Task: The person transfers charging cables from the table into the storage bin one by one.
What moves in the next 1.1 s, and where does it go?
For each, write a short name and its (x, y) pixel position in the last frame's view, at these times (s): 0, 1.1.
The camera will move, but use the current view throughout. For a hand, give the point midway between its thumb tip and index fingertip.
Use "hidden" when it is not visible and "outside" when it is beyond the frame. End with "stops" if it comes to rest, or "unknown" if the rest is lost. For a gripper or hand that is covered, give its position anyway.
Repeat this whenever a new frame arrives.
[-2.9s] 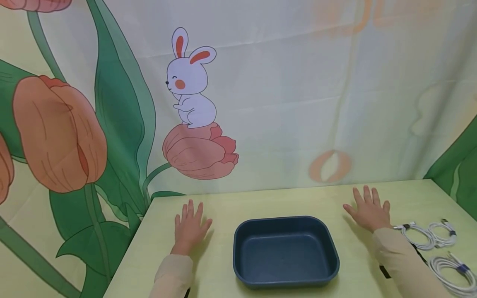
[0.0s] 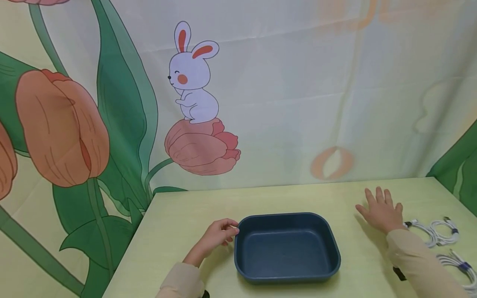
right hand: (342, 192) (358, 193)

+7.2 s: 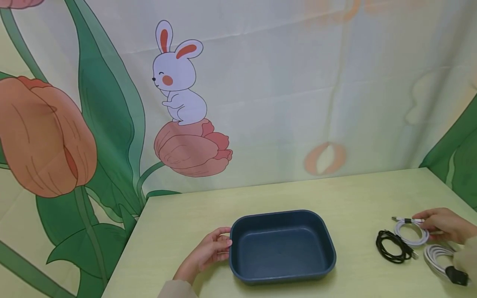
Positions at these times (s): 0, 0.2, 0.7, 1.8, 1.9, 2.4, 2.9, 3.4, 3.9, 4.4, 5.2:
white coiled cable with black tie: (410, 230) (410, 229) (409, 226) (403, 220) (401, 220) (394, 217) (375, 214) (358, 216) (348, 217) (337, 219) (325, 225)

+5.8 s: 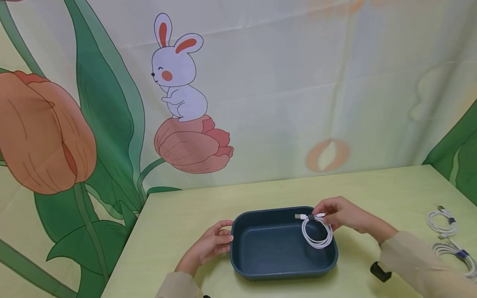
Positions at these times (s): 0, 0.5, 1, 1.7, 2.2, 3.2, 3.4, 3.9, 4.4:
white coiled cable with black tie: (317, 231) (314, 238) (313, 244) (312, 249) (311, 252) (313, 257) stops
right hand: (303, 210) (299, 216) (297, 221) (295, 226) (294, 228) (295, 235) (294, 235) (292, 237) (290, 238)

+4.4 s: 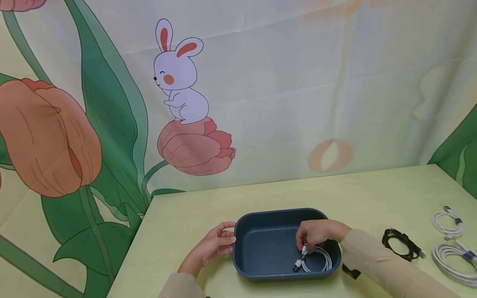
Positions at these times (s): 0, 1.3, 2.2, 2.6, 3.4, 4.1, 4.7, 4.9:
right hand: (293, 239) (288, 229) (295, 219) (304, 216) (322, 211) (338, 210) (348, 211) (352, 211)

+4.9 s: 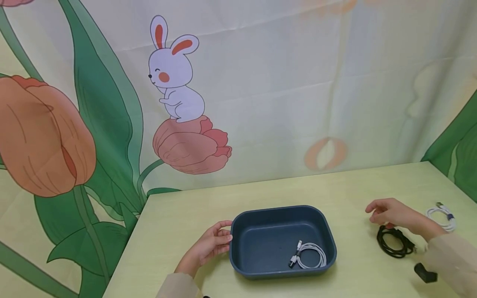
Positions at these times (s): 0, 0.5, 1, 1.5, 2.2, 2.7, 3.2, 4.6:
black coiled cable: (394, 242) (394, 242) (394, 242) (394, 242) (394, 242) (395, 242) (396, 241) (387, 234)
right hand: (347, 208) (355, 210) (362, 212) (364, 212) (366, 218) (367, 220) (369, 219) (364, 214)

